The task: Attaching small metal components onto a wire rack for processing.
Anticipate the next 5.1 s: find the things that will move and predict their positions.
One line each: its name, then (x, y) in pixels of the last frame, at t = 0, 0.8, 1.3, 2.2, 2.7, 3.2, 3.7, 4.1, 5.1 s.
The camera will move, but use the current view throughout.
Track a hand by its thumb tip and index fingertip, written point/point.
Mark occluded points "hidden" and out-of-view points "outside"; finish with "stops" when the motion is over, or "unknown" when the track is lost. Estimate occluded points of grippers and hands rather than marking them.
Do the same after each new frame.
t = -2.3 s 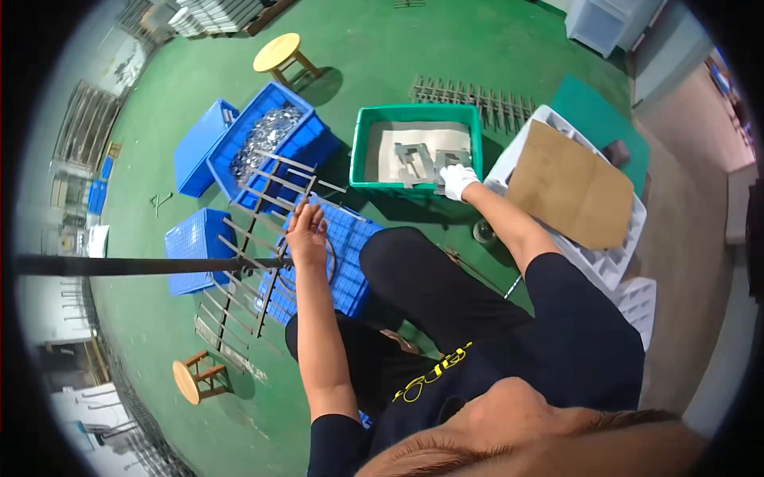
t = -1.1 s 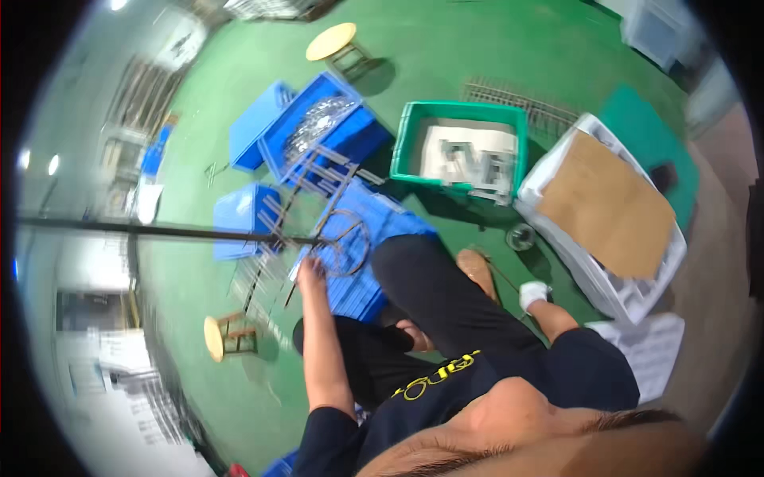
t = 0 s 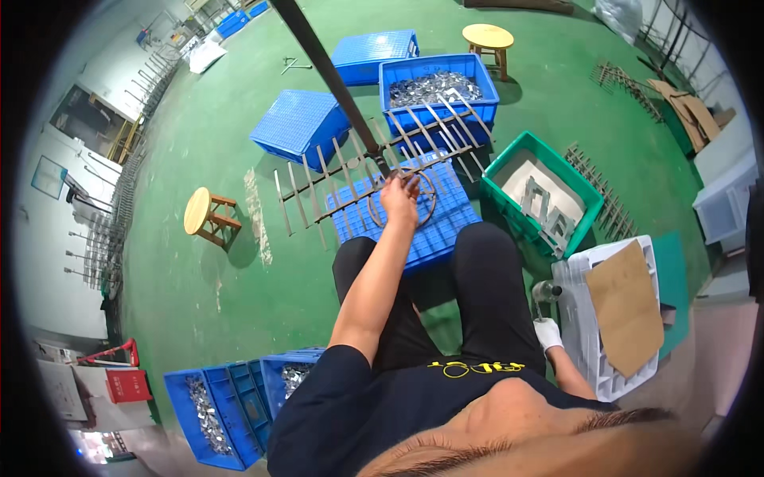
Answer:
T-handle socket wrench: (537, 310) (542, 296) (546, 283) (412, 242) (419, 209) (441, 196) (451, 198) (448, 201) (424, 231)
left hand: (393, 175)/(392, 171) (411, 175)/(420, 181) (405, 181)/(414, 188) (395, 205)/(404, 199) (398, 181)/(407, 175) (407, 204)/(430, 207) (419, 226)/(433, 225) (429, 245)/(437, 250) (442, 273)/(431, 288)
right hand: (530, 325)/(533, 328) (526, 324)/(530, 327) (586, 303)/(578, 282) (432, 287)/(424, 267) (430, 263)/(422, 246) (440, 245)/(436, 238) (453, 242)/(449, 243) (453, 240)/(453, 239) (443, 265)/(424, 264)

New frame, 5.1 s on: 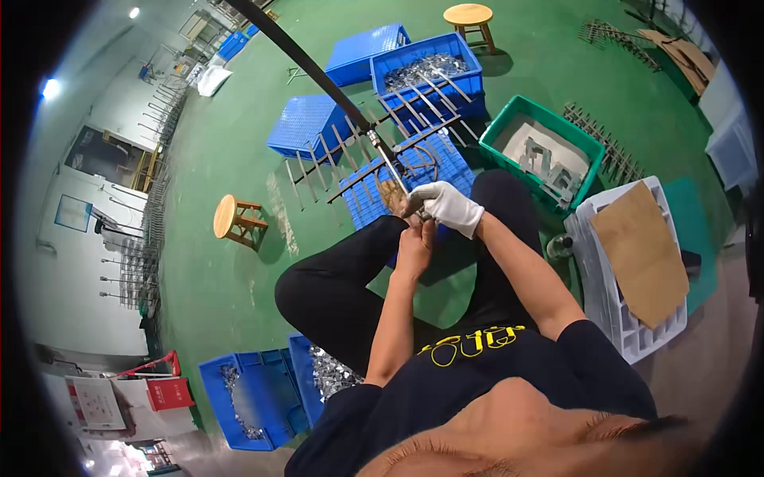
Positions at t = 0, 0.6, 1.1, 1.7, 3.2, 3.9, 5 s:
T-handle socket wrench: (395, 175) (397, 179) (387, 181) (392, 189) (420, 165) (405, 177) (395, 168)
left hand: (431, 221)/(428, 240) (398, 219)/(422, 226) (386, 216)/(408, 213) (408, 209)/(426, 210) (450, 198)/(445, 194) (379, 132)/(374, 125) (365, 129)/(365, 121)
right hand: (427, 210)/(409, 211) (416, 189)/(403, 185) (404, 208)/(398, 215) (411, 204)/(418, 215) (431, 194)/(441, 198) (423, 208)/(423, 204) (411, 198)/(407, 197)

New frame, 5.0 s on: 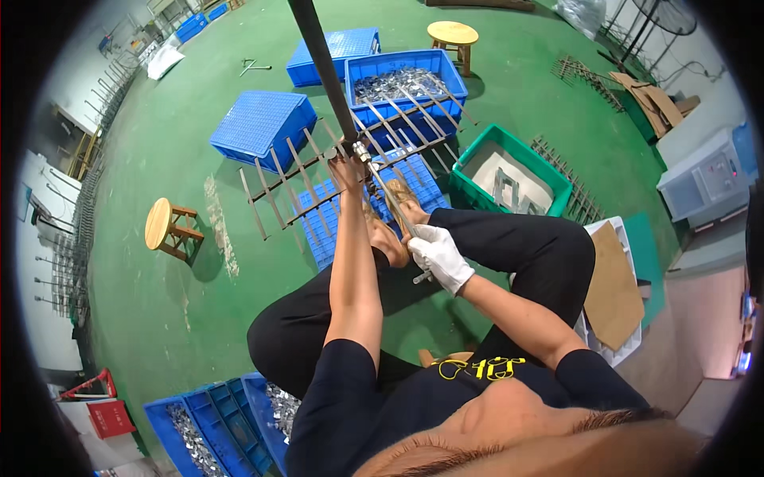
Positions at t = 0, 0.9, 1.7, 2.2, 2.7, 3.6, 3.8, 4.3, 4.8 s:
T-handle socket wrench: (393, 204) (430, 249) (430, 352) (413, 426) (374, 322) (443, 227) (445, 255) (433, 256) (361, 284)
left hand: (346, 146)/(347, 135) (417, 231)/(428, 234) (443, 252)/(432, 251) (414, 268)/(417, 253) (438, 262)/(438, 248) (431, 269)/(428, 293) (434, 270)/(430, 291) (445, 259)/(427, 280) (367, 297)/(369, 294)
right hand: (411, 244)/(405, 242) (430, 254)/(423, 258) (428, 264)/(415, 269) (437, 288)/(429, 270) (415, 265)/(411, 259) (448, 248)/(446, 247) (437, 231)/(442, 233) (456, 209)/(452, 208) (384, 254)/(382, 253)

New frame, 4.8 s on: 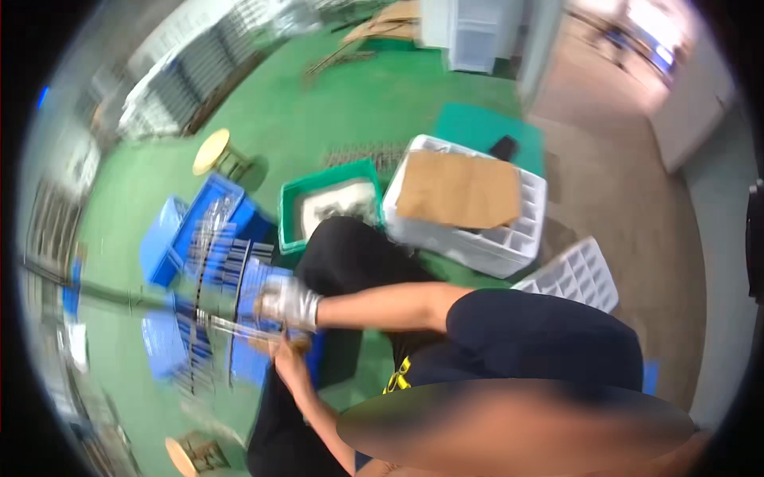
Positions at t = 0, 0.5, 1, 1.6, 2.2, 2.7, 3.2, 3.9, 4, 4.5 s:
T-handle socket wrench: (245, 330) (281, 231) (466, 199) (456, 245) (394, 208) (394, 208) hidden hidden hidden hidden
flat metal frame bracket: hidden (399, 155) (399, 155) (399, 155) (399, 155) (401, 156) (367, 89) (306, 156) stops
left hand: (288, 333)/(294, 328) (304, 245)/(311, 246) (246, 296)/(272, 292) (249, 435)/(184, 284) (207, 284)/(193, 196) (183, 276)/(180, 227) (290, 187)/(293, 186) (267, 210)/(272, 209) (272, 197)/(277, 198) (274, 158)/(280, 158)
right hand: (262, 299)/(263, 299) (296, 225)/(300, 230) (405, 214)/(385, 210) (465, 253)/(457, 250) (408, 180)/(409, 180) (407, 158)/(409, 157) (375, 94)/(375, 86) (305, 149)/(303, 144) (311, 146)/(307, 143) (314, 147)/(305, 144)

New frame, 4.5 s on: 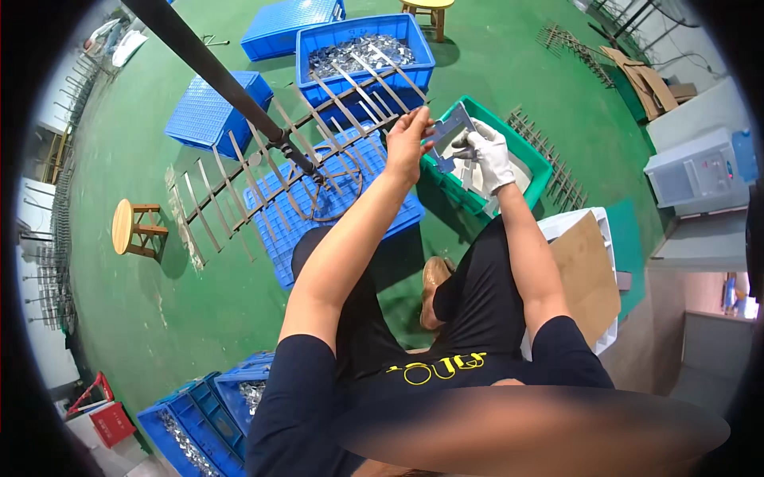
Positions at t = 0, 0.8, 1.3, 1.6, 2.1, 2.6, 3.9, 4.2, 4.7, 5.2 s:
flat metal frame bracket: (449, 136) (439, 139) (439, 137) (439, 136) (436, 132) stops
right hand: (471, 136)/(463, 122) (460, 136)/(453, 122) (455, 135)/(447, 122) (453, 133)/(446, 119) (449, 122)/(442, 111) (447, 116)/(440, 108) (439, 118)/(434, 109) (440, 117)/(431, 101) (439, 121)/(428, 111) (441, 120)/(431, 110)

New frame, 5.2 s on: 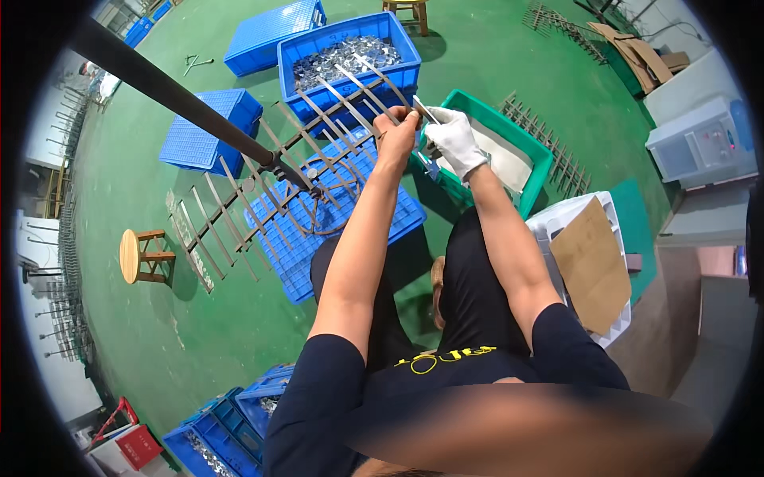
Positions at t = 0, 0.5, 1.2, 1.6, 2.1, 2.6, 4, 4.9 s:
flat metal frame bracket: (426, 137) (426, 136) (427, 120) (411, 127) (411, 127) (424, 127) (425, 138) (431, 139)
left hand: (412, 116)/(414, 117) (415, 113)/(418, 116) (417, 109)/(416, 111) (410, 134)/(410, 133) (404, 127)/(406, 127) (409, 104)/(414, 112) stops
right hand: (429, 130)/(418, 120) (432, 130)/(420, 119) (482, 87)/(459, 96) (501, 82)/(486, 81) (461, 93)/(449, 92) (447, 106)/(434, 116) (448, 125)/(435, 116) (450, 129)/(438, 119)

